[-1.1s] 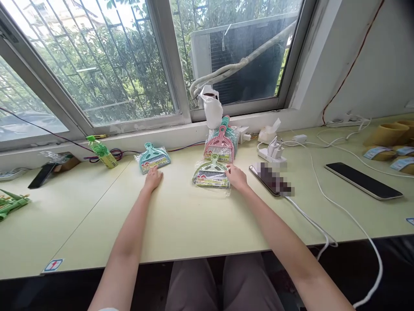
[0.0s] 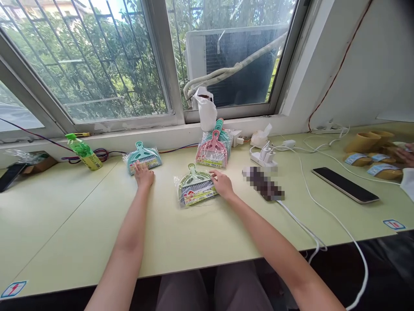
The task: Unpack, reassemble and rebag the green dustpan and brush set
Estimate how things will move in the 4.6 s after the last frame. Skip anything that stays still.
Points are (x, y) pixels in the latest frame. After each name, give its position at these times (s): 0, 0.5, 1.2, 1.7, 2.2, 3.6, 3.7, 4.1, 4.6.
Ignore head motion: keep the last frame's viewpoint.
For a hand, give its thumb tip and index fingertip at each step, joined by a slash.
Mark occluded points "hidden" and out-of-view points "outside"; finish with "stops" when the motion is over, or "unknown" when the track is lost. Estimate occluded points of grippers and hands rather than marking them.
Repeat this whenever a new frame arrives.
green dustpan: (196, 185) (195, 184) (173, 174) (186, 174) (189, 180) (182, 181) (181, 182) (188, 193) (181, 181)
green brush with grey bristles: (197, 187) (196, 186) (175, 174) (188, 176) (192, 180) (185, 185) (183, 185) (190, 198) (209, 183)
clear plastic bag: (195, 187) (194, 190) (166, 177) (176, 174) (148, 168) (149, 178) stops
yellow printed label card: (199, 195) (200, 196) (180, 181) (197, 180) (202, 180) (206, 171) (203, 173) hidden hidden
left hand: (152, 169)/(146, 161) (185, 182)/(187, 178) (168, 180)/(165, 174) (174, 182)/(178, 174) (139, 177)/(147, 171) (173, 180)/(175, 184) (171, 180)/(174, 185) (185, 189)/(188, 186) (165, 177)/(173, 178)
right hand: (214, 177)/(210, 173) (212, 172)/(214, 169) (200, 183)/(200, 186) (201, 179)/(205, 176) (206, 176)/(208, 172) (218, 176)/(218, 175) (213, 174)/(212, 169) (191, 184)/(193, 183) (207, 167)/(206, 173)

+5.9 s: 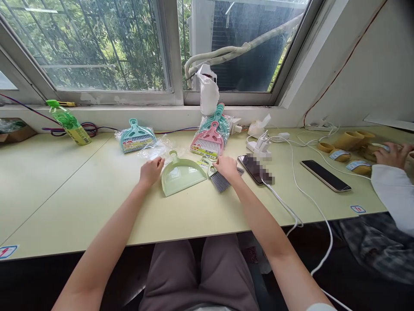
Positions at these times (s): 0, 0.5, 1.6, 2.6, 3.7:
green dustpan: (182, 175) (182, 175) (202, 184) (203, 185) (200, 177)
green brush with grey bristles: (219, 176) (218, 176) (206, 185) (207, 184) (203, 177)
left hand: (163, 160)/(163, 166) (163, 161)/(162, 168) (185, 173)/(183, 180) (179, 174)/(187, 171) (176, 171)/(185, 170)
right hand: (214, 163)/(219, 164) (215, 162)/(219, 164) (198, 175)/(202, 172) (193, 177)/(194, 174) (247, 167)/(259, 156)

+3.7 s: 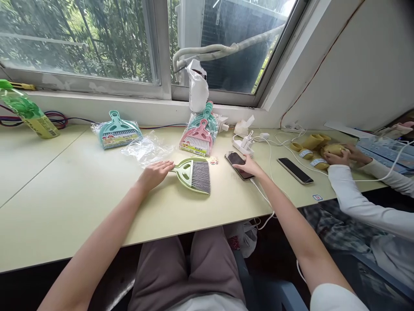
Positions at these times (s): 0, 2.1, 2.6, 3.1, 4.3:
green dustpan: (190, 175) (196, 177) (195, 177) (191, 180) (176, 163)
green brush with grey bristles: (194, 175) (198, 176) (198, 176) (194, 180) (177, 165)
left hand: (166, 169)/(176, 168) (173, 173)/(173, 165) (171, 172)/(172, 164) (161, 168)/(169, 164) (167, 160)/(168, 161)

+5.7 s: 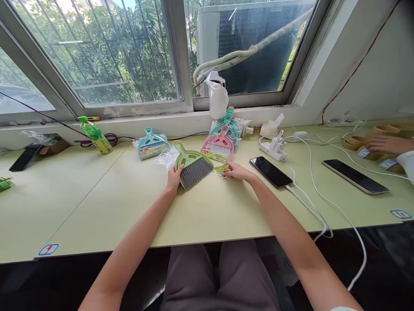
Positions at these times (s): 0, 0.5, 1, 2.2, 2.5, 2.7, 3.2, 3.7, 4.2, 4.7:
yellow printed label card: (222, 169) (214, 184) (211, 184) (205, 188) (208, 189) (209, 189) (212, 192) (207, 182) (215, 160) (213, 162)
right hand: (226, 174)/(223, 168) (219, 176)/(218, 175) (221, 176)/(208, 171) (212, 187)/(207, 182) (215, 189)/(209, 186) (215, 190)/(212, 188) (214, 188)/(212, 187) (210, 182)/(210, 181) (217, 161)/(222, 164) (217, 168)/(219, 166)

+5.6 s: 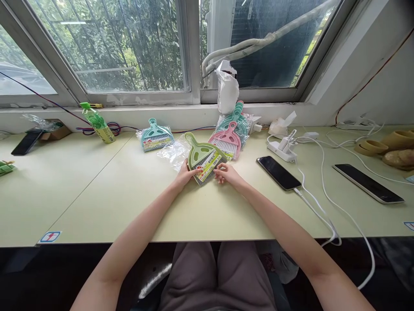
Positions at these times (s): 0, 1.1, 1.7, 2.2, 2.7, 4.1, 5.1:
green dustpan: (203, 160) (204, 158) (204, 159) (205, 159) (204, 163) (206, 164) (202, 169)
clear plastic bag: (175, 153) (175, 153) (175, 153) (175, 153) (175, 153) (163, 166) (163, 154)
left hand: (203, 169)/(197, 158) (202, 167)/(198, 156) (199, 165)/(197, 158) (190, 156)/(198, 159) (182, 156)/(185, 152) (180, 165)/(177, 159) (173, 158)/(178, 151)

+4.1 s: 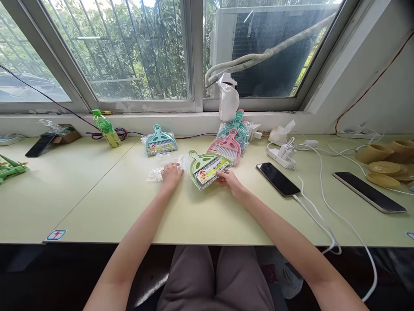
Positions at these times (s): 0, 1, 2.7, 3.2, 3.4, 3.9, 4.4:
green dustpan: (207, 168) (203, 173) (200, 173) (207, 166) stops
clear plastic bag: (166, 169) (167, 158) (193, 147) (199, 154) (202, 154) (204, 154) (207, 156)
left hand: (182, 169)/(179, 163) (176, 162)/(180, 156) (181, 158)/(185, 158) (197, 169)/(203, 169) (190, 161)/(201, 163) (200, 168)/(204, 169) (203, 173)/(200, 166)

